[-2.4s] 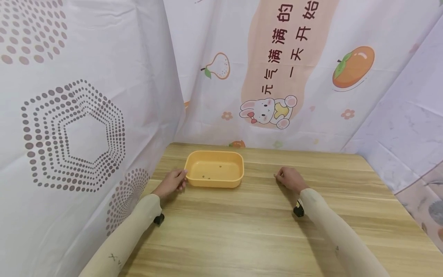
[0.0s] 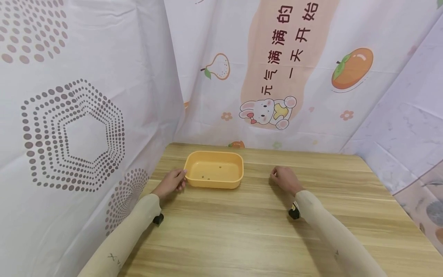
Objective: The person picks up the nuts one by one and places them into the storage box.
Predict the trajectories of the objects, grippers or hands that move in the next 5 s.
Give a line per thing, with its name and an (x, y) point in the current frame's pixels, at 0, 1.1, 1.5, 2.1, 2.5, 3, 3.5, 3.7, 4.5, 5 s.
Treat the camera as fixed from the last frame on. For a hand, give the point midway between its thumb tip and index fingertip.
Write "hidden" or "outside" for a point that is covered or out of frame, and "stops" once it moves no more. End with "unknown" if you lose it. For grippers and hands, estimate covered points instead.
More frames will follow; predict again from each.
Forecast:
small metal nut: (271, 175) (261, 175) (259, 174) (254, 173) (250, 172) (246, 172) (243, 170) (243, 170) (241, 171) hidden
right hand: (272, 176) (261, 175) (258, 175) (254, 174) (250, 174) (246, 173) (243, 172) stops

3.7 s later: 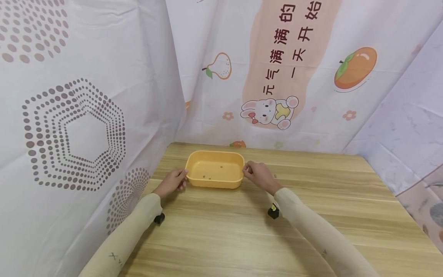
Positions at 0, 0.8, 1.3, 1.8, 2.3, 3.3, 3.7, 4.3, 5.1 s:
right hand: (242, 172) (241, 173) (241, 174) (245, 173) (256, 174) (274, 177) (276, 178) stops

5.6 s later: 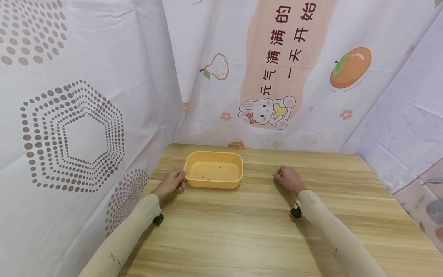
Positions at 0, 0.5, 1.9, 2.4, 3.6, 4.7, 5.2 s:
small metal nut: (275, 176) (272, 176) (258, 173) (254, 172) (245, 170) (241, 170) (241, 170)
right hand: (276, 177) (273, 177) (258, 174) (254, 173) (244, 171) (240, 173) (240, 174)

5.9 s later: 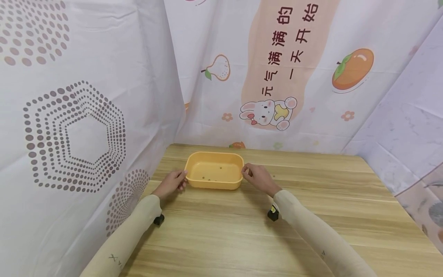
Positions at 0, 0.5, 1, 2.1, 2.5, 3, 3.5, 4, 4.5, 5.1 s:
right hand: (241, 174) (247, 175) (258, 177) (272, 178) stops

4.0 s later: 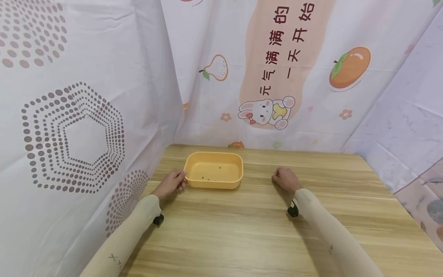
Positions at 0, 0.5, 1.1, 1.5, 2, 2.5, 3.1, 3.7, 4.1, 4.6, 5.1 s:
small metal nut: (273, 177) (273, 177) (272, 178) (270, 177) (264, 177) (258, 175) (253, 173) (249, 172) (246, 171) (243, 171) (242, 172)
right hand: (274, 179) (274, 179) (273, 179) (271, 178) (265, 178) (259, 177) (253, 174) (249, 172) (246, 172) (243, 173) (241, 175)

